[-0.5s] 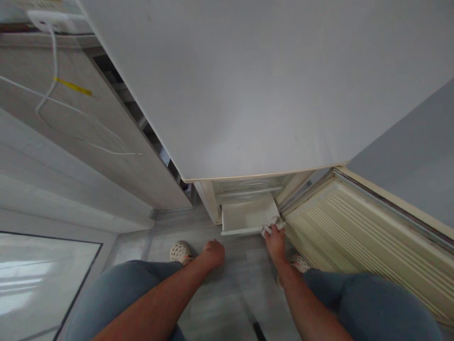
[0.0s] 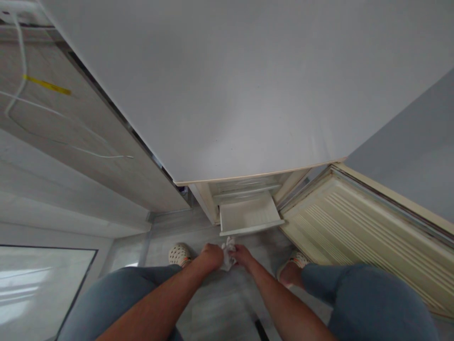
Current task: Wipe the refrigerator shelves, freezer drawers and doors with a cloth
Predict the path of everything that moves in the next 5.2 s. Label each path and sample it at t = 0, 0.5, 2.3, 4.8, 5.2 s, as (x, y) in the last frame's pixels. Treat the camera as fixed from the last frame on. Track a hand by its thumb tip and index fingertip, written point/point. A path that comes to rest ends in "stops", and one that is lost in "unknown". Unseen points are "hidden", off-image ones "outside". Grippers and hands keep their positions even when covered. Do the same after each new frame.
white cleaning cloth: (262, 228) (254, 232) hidden (359, 252) (401, 253)
lower freezer door: (362, 235) (362, 235) (362, 235) (377, 263) (361, 245)

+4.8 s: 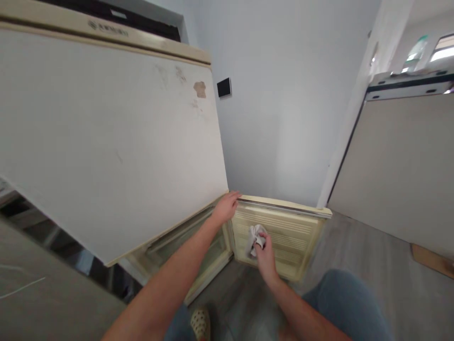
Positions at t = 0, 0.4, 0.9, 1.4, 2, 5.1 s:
white cleaning cloth: (257, 238) (272, 224) (243, 211) (272, 208) (252, 211) (285, 246)
lower freezer door: (278, 239) (271, 233) (270, 226) (270, 226) (269, 227) (268, 223)
left hand: (235, 204)/(241, 198) (248, 199)/(251, 197) (247, 197)/(252, 194) unknown
right hand: (256, 243)/(258, 236) (272, 230)/(275, 220) (244, 220)/(242, 209) (268, 211)/(269, 203) (251, 219)/(246, 214) (283, 236)/(281, 239)

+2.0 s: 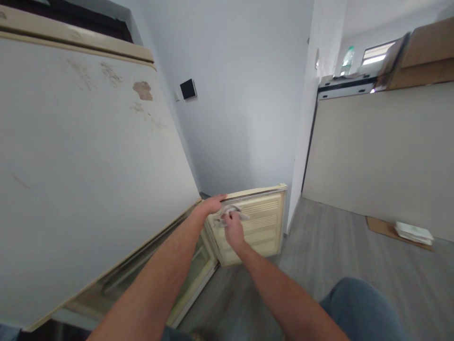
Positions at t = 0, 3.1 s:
white cleaning cloth: (228, 215) (265, 244)
right hand: (227, 224)/(222, 219) (262, 234)/(261, 238)

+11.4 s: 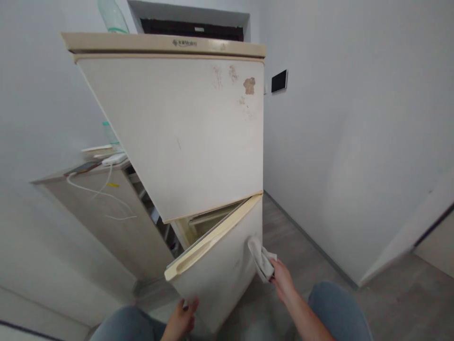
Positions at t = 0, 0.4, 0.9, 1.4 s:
white cleaning cloth: (261, 259) (264, 258) (246, 258) (233, 278)
lower freezer door: (221, 267) (219, 245) stops
left hand: (207, 296)/(197, 298) (188, 257)/(186, 257) (185, 280)/(182, 278) (195, 310)/(195, 300)
right hand: (267, 258)/(266, 258) (272, 257)/(270, 257) (256, 255)/(251, 253) (232, 265)/(232, 262)

